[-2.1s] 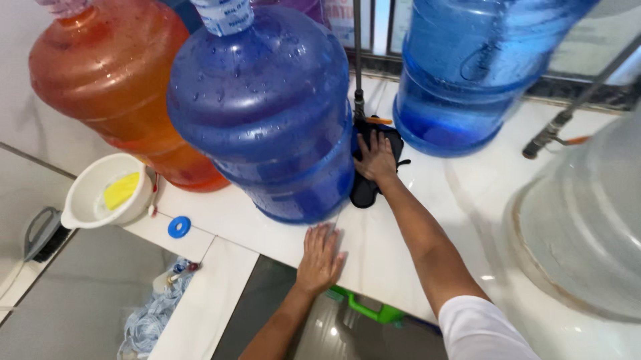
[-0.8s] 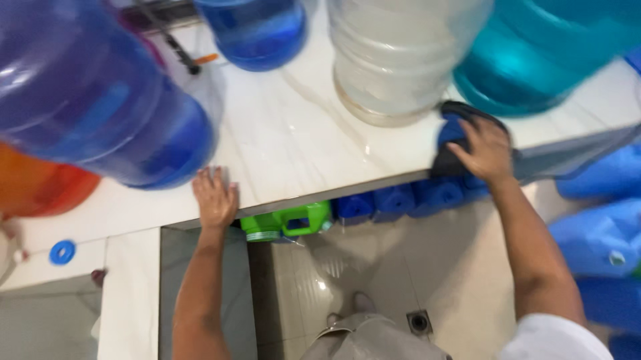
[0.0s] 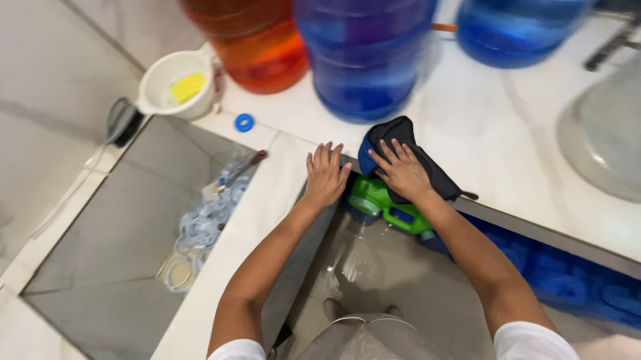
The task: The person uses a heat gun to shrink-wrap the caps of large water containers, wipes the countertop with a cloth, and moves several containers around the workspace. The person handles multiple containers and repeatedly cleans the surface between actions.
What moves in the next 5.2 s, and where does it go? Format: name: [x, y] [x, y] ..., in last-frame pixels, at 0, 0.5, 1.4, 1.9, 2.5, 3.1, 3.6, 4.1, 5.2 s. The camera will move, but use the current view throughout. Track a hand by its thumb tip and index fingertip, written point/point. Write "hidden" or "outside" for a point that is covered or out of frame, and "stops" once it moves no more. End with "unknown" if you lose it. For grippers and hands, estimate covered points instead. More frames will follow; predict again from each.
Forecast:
black and blue cloth: [403, 156] [338, 133] [282, 121] [420, 162] [451, 194] [226, 192] [163, 224] [183, 216] [498, 157]
blue ring-shaped cap: [244, 122] [245, 123] [229, 166] [359, 143] [390, 134] [390, 134] [390, 134] [390, 134] [395, 137]
left hand: [349, 164]/[339, 143] [263, 133]/[253, 116] [224, 157]/[230, 161] [367, 149]/[359, 129] [446, 188]/[442, 148] [252, 193]/[254, 186] [170, 203]/[178, 203] [195, 213]/[181, 203] [407, 154]/[412, 129]
right hand: [377, 176]/[369, 151] [306, 134]/[306, 108] [270, 132]/[260, 117] [405, 186]/[398, 157] [466, 182]/[454, 170] [198, 189]/[200, 172] [112, 211]/[128, 208] [153, 175]/[160, 180] [473, 129]/[506, 124]

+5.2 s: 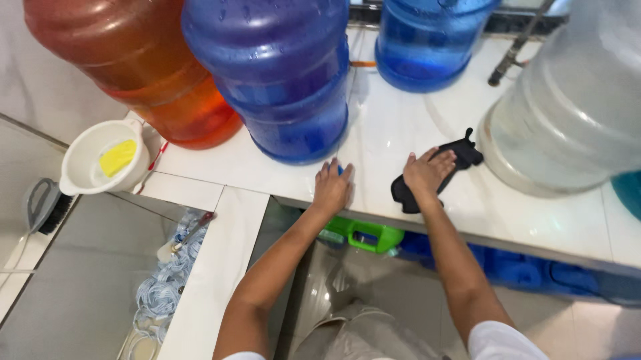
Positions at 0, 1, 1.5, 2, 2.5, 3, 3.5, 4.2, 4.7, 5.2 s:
black and blue cloth: [437, 172] [371, 141] [297, 185] [206, 188] [252, 211] [215, 262] outside outside outside outside
blue ring-shaped cap: [340, 171] [305, 189] [242, 208] [200, 259] [250, 182] [247, 173] hidden hidden [244, 186] [244, 186]
left hand: [355, 183]/[355, 160] [311, 201]/[308, 181] [253, 212]/[240, 195] [212, 259]/[195, 248] [260, 182]/[243, 169] [278, 180]/[255, 155] outside outside outside outside
right hand: [409, 149]/[437, 140] [353, 135]/[353, 127] [281, 197]/[265, 184] [186, 201]/[170, 192] [237, 225]/[232, 198] [223, 289]/[204, 272] outside outside [131, 287]/[130, 279] [49, 254]/[60, 258]

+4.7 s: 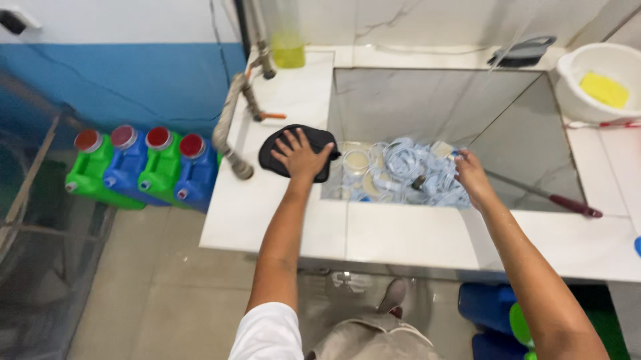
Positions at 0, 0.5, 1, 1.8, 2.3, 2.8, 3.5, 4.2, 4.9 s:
black and blue cloth: [297, 152] [337, 104] [461, 106] [429, 126] [410, 146] [408, 146] [291, 190] [399, 219] outside
left hand: [333, 144]/[296, 127] [365, 90]/[351, 79] [473, 81]/[465, 76] [451, 144]/[450, 145] [435, 155]/[426, 158] [410, 143]/[402, 134] [267, 207]/[278, 189] [416, 243]/[422, 222] outside
right hand: [455, 155]/[453, 148] [469, 79]/[460, 87] [473, 63]/[458, 70] [420, 118]/[412, 104] unknown

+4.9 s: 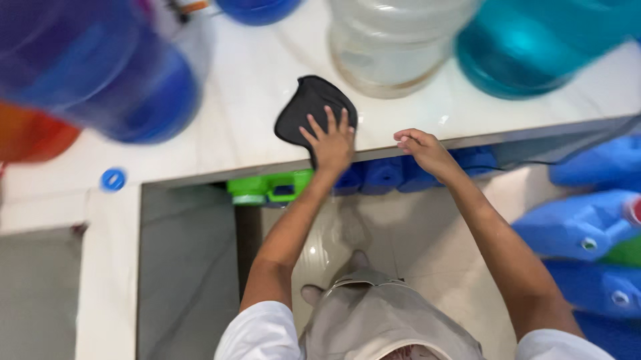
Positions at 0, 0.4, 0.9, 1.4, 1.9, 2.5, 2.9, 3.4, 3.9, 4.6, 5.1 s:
black and blue cloth: [314, 115] [431, 109] [572, 119] [578, 121] [386, 163] [298, 151] [258, 89] [211, 32] [219, 59] [313, 63] [229, 151]
left hand: [353, 130]/[344, 108] [462, 132]/[456, 108] [588, 113]/[587, 78] [551, 151]/[580, 143] [354, 171]/[376, 165] [298, 155]/[301, 127] [264, 84]/[246, 57] [210, 166]/[210, 140] [217, 171]/[213, 149] [208, 161]/[208, 142] [150, 173]/[130, 159]
right hand: [403, 137]/[394, 137] [512, 193]/[501, 188] [539, 225]/[528, 218] [531, 208]/[523, 201] [445, 153]/[448, 140] [303, 149]/[311, 139] [262, 103]/[266, 82] [177, 36]/outside [207, 71]/[208, 39] [297, 51]/[328, 32] [223, 163]/[217, 138]

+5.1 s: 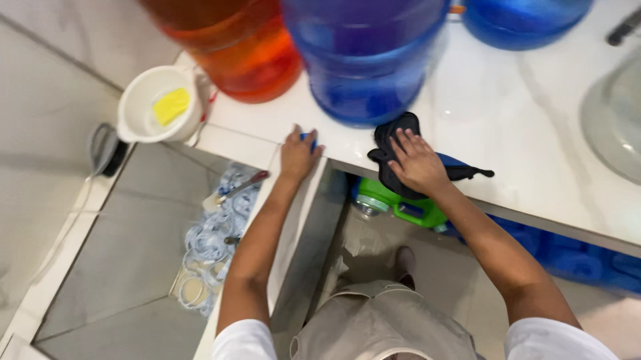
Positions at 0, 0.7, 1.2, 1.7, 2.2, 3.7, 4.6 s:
black and blue cloth: [413, 158] [253, 133] [278, 118] [203, 185] [135, 213] [267, 118] [267, 118]
blue ring-shaped cap: [309, 140] [302, 149] [297, 155] [297, 155] [297, 155] [175, 166] [335, 153]
left hand: [323, 145]/[314, 127] [320, 167]/[317, 151] [203, 179]/[198, 168] [159, 170]/[182, 164] [161, 210]/[162, 205] [183, 147]/[183, 140] [316, 133]/[310, 126]
right hand: [390, 163]/[394, 137] [224, 148]/[216, 125] [265, 101]/[274, 77] [185, 185]/[171, 175] [93, 210]/[95, 198] [190, 168]/[188, 132] [332, 149]/[328, 128]

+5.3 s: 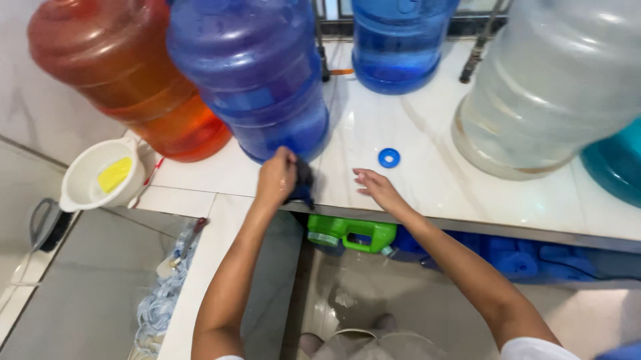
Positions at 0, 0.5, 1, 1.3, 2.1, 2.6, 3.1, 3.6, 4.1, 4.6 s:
black and blue cloth: [298, 183] [506, 187] outside outside [618, 129] [457, 122] [543, 190] outside outside outside
left hand: [292, 158]/[293, 152] [501, 179]/[523, 159] [466, 163]/[479, 141] [452, 140]/[465, 124] [481, 92]/[486, 65] [420, 95]/[411, 80] [460, 113]/[460, 102] [363, 115]/[364, 102] [356, 97]/[354, 87] [360, 96]/[356, 85]
right hand: [361, 174]/[356, 166] [535, 189]/[495, 175] [602, 61]/outside outside [568, 133]/[640, 132] [440, 139]/[437, 117] [537, 179]/[557, 195] [459, 8]/outside outside outside

